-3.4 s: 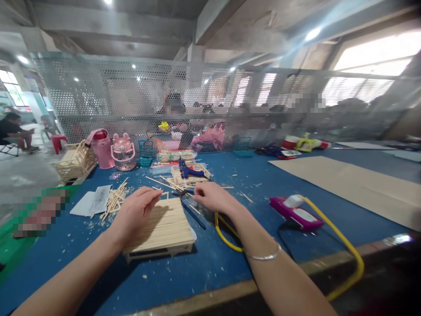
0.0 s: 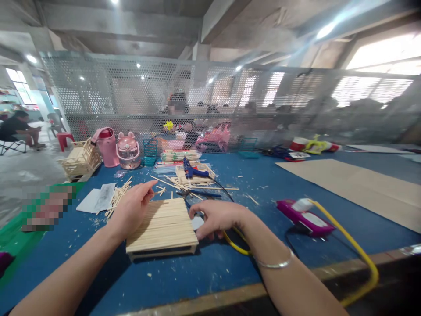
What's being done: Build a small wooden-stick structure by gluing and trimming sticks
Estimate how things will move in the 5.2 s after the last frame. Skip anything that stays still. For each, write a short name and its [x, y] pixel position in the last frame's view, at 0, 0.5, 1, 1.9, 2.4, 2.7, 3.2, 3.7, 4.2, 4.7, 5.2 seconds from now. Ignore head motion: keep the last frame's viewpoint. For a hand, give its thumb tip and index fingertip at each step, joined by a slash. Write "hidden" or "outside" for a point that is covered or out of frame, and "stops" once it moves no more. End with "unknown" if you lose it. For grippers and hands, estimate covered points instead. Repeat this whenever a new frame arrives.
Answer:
thin wooden stick: [173, 191] [175, 187] [160, 196] [163, 196] [178, 198] [167, 191] [159, 192] [157, 192] [155, 193] [156, 192] [155, 187]
scissors with yellow and red handles: [232, 237] [232, 237] [232, 237] [232, 237] [232, 237] [232, 237] [227, 220] [191, 203] [179, 202] stops
left hand: [150, 192]/[157, 182] [164, 193]/[170, 183] [134, 192]/[136, 194] [139, 197]/[139, 204] [167, 201]/[174, 200] [159, 198]/[165, 195] [154, 195]/[159, 196] [155, 193]/[158, 203] [154, 196]/[157, 206] [155, 196]/[155, 212] [152, 192]/[157, 190]
right hand: [199, 238]/[188, 221] [181, 193]/[181, 201] [184, 192]/[185, 198] [188, 192]/[189, 194] [183, 194]/[183, 198] [199, 193]/[205, 204] [238, 230]/[232, 212] [192, 215]/[191, 196] [177, 211]/[179, 194] [173, 211]/[176, 192] [168, 215]/[175, 198]

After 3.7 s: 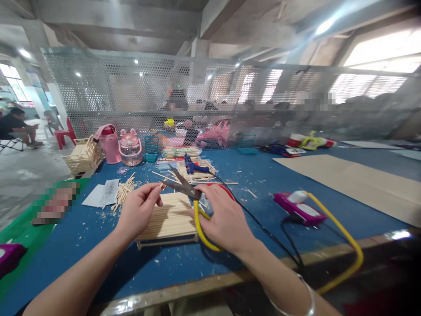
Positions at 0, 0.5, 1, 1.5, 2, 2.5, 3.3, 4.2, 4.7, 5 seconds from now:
thin wooden stick: [162, 186] [161, 187] [162, 186] [161, 182] [163, 186] hidden hidden [170, 185] [174, 186] [176, 186]
scissors with yellow and red handles: [196, 195] [185, 194] [184, 193] [184, 195] [185, 197] [186, 199] [187, 198] [218, 192] [219, 210] [223, 224]
left hand: [161, 187]/[164, 197] [160, 189]/[163, 199] [161, 190]/[162, 205] [159, 186]/[162, 185] [161, 191]/[166, 197] [160, 193]/[169, 189] [160, 193]/[168, 191] [162, 193]/[170, 186] [165, 193]/[173, 183] [171, 188]/[178, 178]
right hand: [196, 207]/[195, 189] [182, 204]/[183, 188] [178, 203]/[181, 186] [174, 207]/[179, 191] [172, 214]/[178, 191] [173, 215]/[176, 194] [174, 217]/[177, 193] [214, 203]/[216, 193] [204, 197]/[195, 185] [180, 189]/[177, 191]

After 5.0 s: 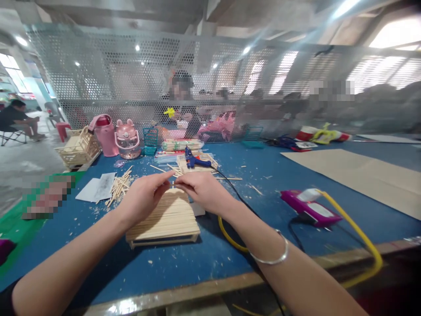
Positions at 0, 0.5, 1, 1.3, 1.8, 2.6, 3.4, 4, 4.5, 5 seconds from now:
thin wooden stick: [172, 182] [154, 188] [158, 190] [160, 189] [158, 188] [160, 190] [157, 190] [170, 189] stops
blue hot glue gun: [195, 161] [195, 161] [195, 161] [195, 161] [195, 161] [195, 161] [195, 161] [195, 161] [192, 159] [200, 151]
left hand: [167, 184]/[175, 172] [134, 180]/[135, 188] [141, 190]/[139, 200] [143, 191]/[141, 198] [136, 184]/[135, 189] [140, 192]/[136, 198] [138, 191]/[134, 198] [154, 188]/[156, 193] stops
right hand: [177, 184]/[174, 186] [178, 188]/[175, 190] [180, 188]/[176, 190] [182, 189]/[180, 189] [182, 190]/[181, 189] [186, 181]/[184, 182] [181, 188]/[181, 192] [185, 179]/[184, 183] [197, 168]/[191, 159] [199, 156]/[198, 157]

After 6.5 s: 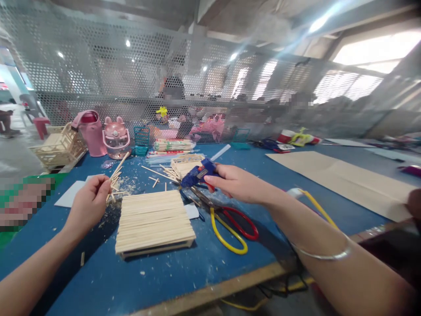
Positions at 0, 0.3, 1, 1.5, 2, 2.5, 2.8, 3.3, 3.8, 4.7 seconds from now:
thin wooden stick: [118, 168] [121, 170] [122, 170] [110, 163] [110, 164] [111, 166] [111, 166] [115, 167] [119, 170] [122, 173]
blue hot glue gun: [199, 175] [198, 174] [201, 167] [157, 169] [137, 176] [138, 177] [138, 176] [167, 171] [166, 175] [173, 174]
left hand: [110, 181]/[110, 186] [113, 184]/[113, 187] [113, 184]/[113, 189] [102, 180]/[104, 181] [101, 179]/[104, 179] [103, 179]/[106, 180] [104, 179]/[106, 180] [106, 180]/[107, 181] [109, 182]/[111, 184] [111, 184]/[113, 185]
right hand: [204, 177]/[206, 185] [203, 177]/[201, 182] [204, 172]/[210, 181] [160, 173]/[166, 183] [141, 182]/[144, 185] [141, 181]/[146, 185] [141, 180]/[147, 185] [170, 177]/[171, 184] [167, 179]/[167, 181] [176, 178]/[175, 178]

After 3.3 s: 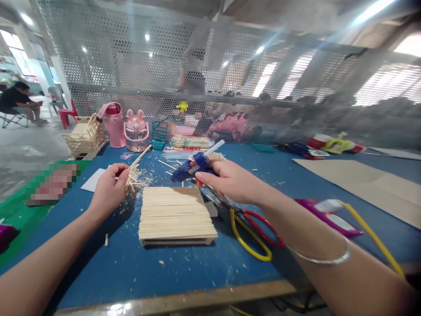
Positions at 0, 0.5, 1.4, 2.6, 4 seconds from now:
thin wooden stick: [137, 159] [142, 163] [144, 165] [145, 165] [185, 182]
blue hot glue gun: [193, 167] [191, 171] [198, 171] [178, 170] [215, 161]
left hand: [129, 170]/[130, 172] [132, 173]/[133, 175] [134, 175]/[135, 176] [134, 174]/[135, 175] [164, 183]/[170, 169]
right hand: [196, 174]/[195, 180] [193, 175]/[191, 177] [202, 175]/[198, 175] [180, 176]/[181, 182] [204, 184]/[197, 185]

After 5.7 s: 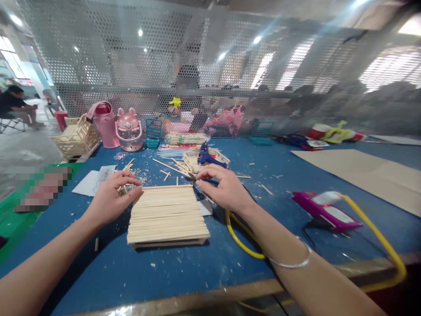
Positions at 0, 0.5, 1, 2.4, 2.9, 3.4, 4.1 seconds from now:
wooden stick platform: [166, 216] [166, 216] [166, 216] [166, 216] [166, 216] [166, 216] [168, 197]
thin wooden stick: [167, 186] [164, 186] [163, 186] [164, 185] [164, 186] [163, 186] [157, 165]
left hand: [142, 188]/[141, 187] [133, 184]/[127, 187] [137, 187]/[129, 190] [142, 184]/[129, 194] [143, 187]/[132, 200] [137, 179]/[127, 194] [137, 187]/[140, 186]
right hand: [199, 181]/[196, 182] [194, 183]/[191, 187] [195, 183]/[193, 187] [194, 183]/[194, 187] [195, 184]/[194, 189] [195, 182]/[197, 188] [213, 175]/[195, 171]

